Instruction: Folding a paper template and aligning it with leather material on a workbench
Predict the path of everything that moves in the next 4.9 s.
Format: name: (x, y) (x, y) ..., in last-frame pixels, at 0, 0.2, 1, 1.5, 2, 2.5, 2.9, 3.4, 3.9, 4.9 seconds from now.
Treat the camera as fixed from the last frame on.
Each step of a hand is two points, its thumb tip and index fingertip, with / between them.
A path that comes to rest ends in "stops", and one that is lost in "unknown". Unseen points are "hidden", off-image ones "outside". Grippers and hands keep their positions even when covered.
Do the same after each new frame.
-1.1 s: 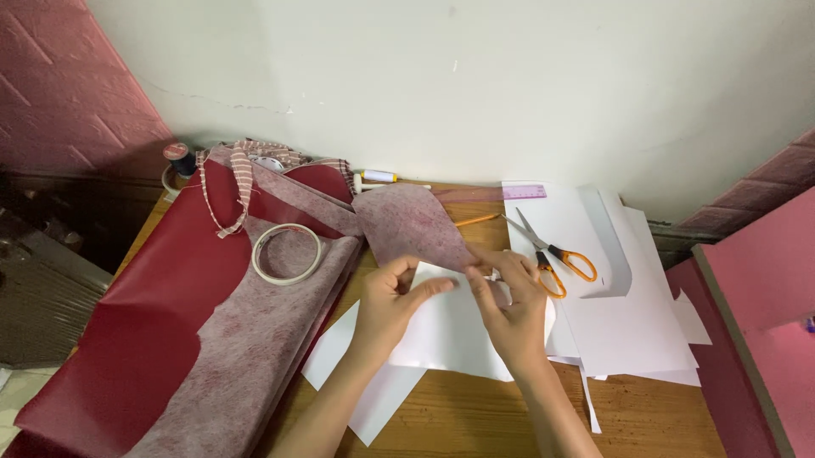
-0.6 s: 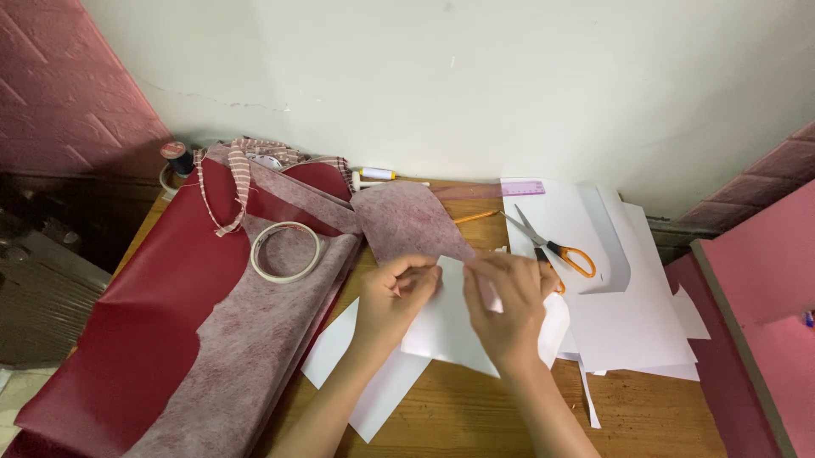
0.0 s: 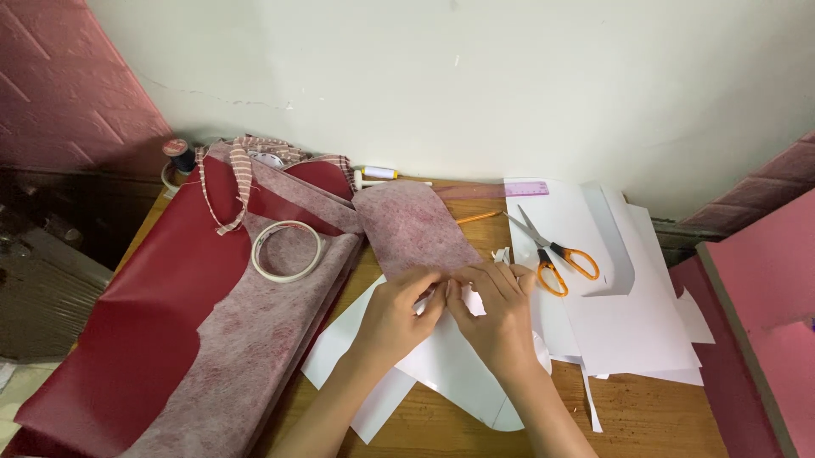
white paper template with tape-lined edges and a rounded flap: (469, 352) (472, 358) (471, 346) (482, 351) (465, 344) (464, 341) (451, 301) (458, 304) (481, 308) (466, 301)
left hand: (444, 287)/(448, 280) (450, 288)/(453, 284) (440, 281)/(451, 276) (447, 290)/(454, 282) (441, 282)/(449, 273) (446, 285)/(458, 274) (395, 254)/(399, 247) (412, 258)/(413, 253) (438, 279)/(431, 268) (414, 258)/(414, 252)
right hand: (457, 278)/(453, 281) (460, 279)/(456, 283) (455, 278)/(451, 275) (456, 282)/(457, 279) (448, 276)/(451, 279) (457, 283)/(459, 279) (517, 264)/(518, 261) (504, 244)/(498, 246) (501, 246)/(495, 248) (500, 251)/(496, 250)

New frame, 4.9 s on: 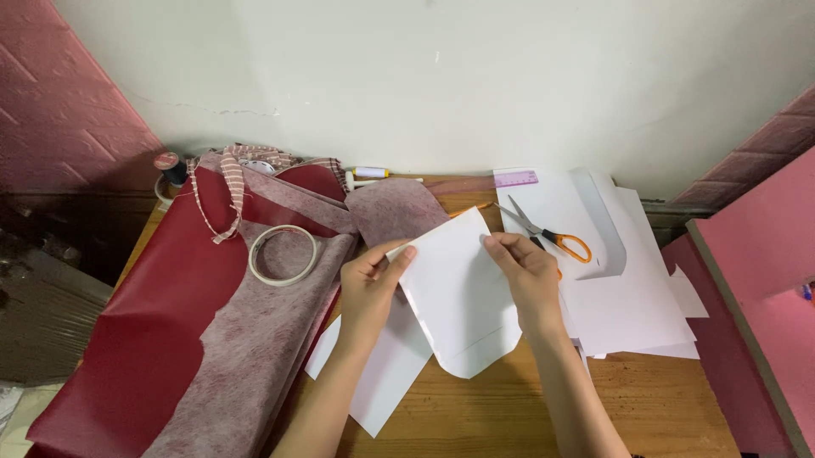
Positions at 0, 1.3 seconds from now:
white paper template with tape-lined edges and a rounded flap: (461, 291) (517, 231)
left hand: (407, 253)/(407, 247) outside
right hand: (490, 240)/(487, 239) (563, 231)/(534, 227)

